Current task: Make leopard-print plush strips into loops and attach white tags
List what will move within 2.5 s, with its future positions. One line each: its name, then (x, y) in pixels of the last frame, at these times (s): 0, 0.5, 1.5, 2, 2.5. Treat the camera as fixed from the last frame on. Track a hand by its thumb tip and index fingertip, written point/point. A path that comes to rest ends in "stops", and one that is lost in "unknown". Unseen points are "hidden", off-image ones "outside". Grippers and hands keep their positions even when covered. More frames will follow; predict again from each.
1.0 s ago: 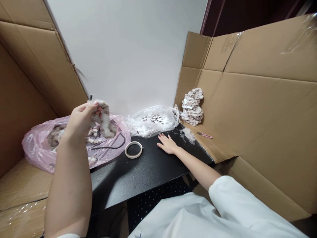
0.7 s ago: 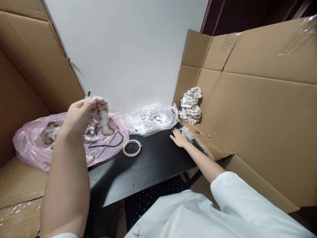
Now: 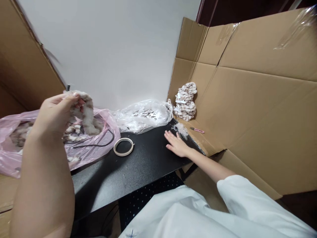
leopard-print plush strip: (86, 108) (86, 107) hidden hidden (117, 142)
right hand: (165, 146)/(163, 135) (175, 137)/(173, 127) (152, 138)/(151, 137) unknown

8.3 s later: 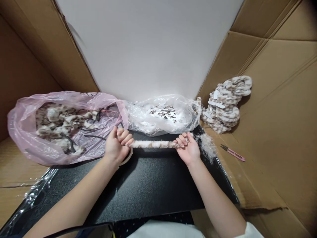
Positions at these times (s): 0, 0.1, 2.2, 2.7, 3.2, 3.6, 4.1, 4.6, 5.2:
leopard-print plush strip: (154, 144) (149, 143) (163, 149) (163, 151) (172, 140) (161, 166) (157, 148) (153, 176) (154, 182)
left hand: (118, 126)/(118, 136) (108, 124)/(108, 134) unknown
right hand: (186, 129)/(186, 138) (182, 130)/(183, 140) (159, 148)/(159, 147) (160, 147)/(159, 147) unknown

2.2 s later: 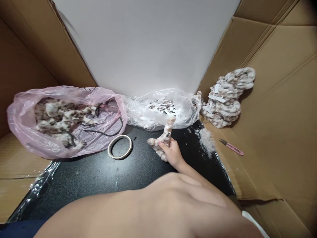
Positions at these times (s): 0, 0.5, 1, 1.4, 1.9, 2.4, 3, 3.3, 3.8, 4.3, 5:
leopard-print plush strip: (162, 143) (162, 145) (170, 134) (159, 159) (156, 142) (152, 169) (152, 175) (152, 177) (152, 177) (151, 182) (152, 179)

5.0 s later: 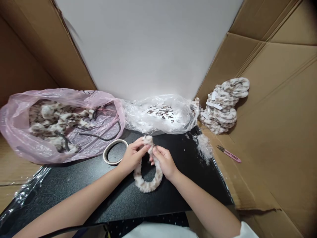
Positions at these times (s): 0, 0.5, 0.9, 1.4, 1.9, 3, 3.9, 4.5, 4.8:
left hand: (151, 145)/(150, 151) (150, 144)/(149, 149) (151, 145)/(148, 151) (152, 146)/(151, 153) (152, 147)/(151, 152) (152, 147)/(151, 153) (155, 153)/(155, 157) stops
right hand: (152, 148)/(150, 155) (146, 153)/(146, 157) (152, 150)/(150, 157) (152, 149)/(150, 156) (150, 150)/(148, 156) (149, 151)/(148, 156) (158, 145)/(155, 146) (157, 147)/(158, 147) (155, 148)/(154, 147)

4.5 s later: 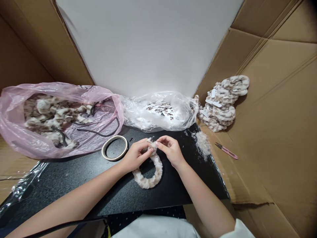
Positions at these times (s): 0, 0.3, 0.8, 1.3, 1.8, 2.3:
leopard-print plush strip: (148, 183) (147, 183) (146, 187) (146, 175) (135, 149) (140, 154)
left hand: (154, 148)/(152, 154) (154, 149)/(152, 154) (156, 148)/(158, 152) (145, 136)/(146, 140) (124, 117)/(123, 122) (140, 128)/(137, 135)
right hand: (155, 143)/(157, 143) (154, 144)/(153, 144) (156, 141)/(155, 142) (147, 148)/(147, 153) (144, 151)/(142, 160) (150, 159)/(148, 160)

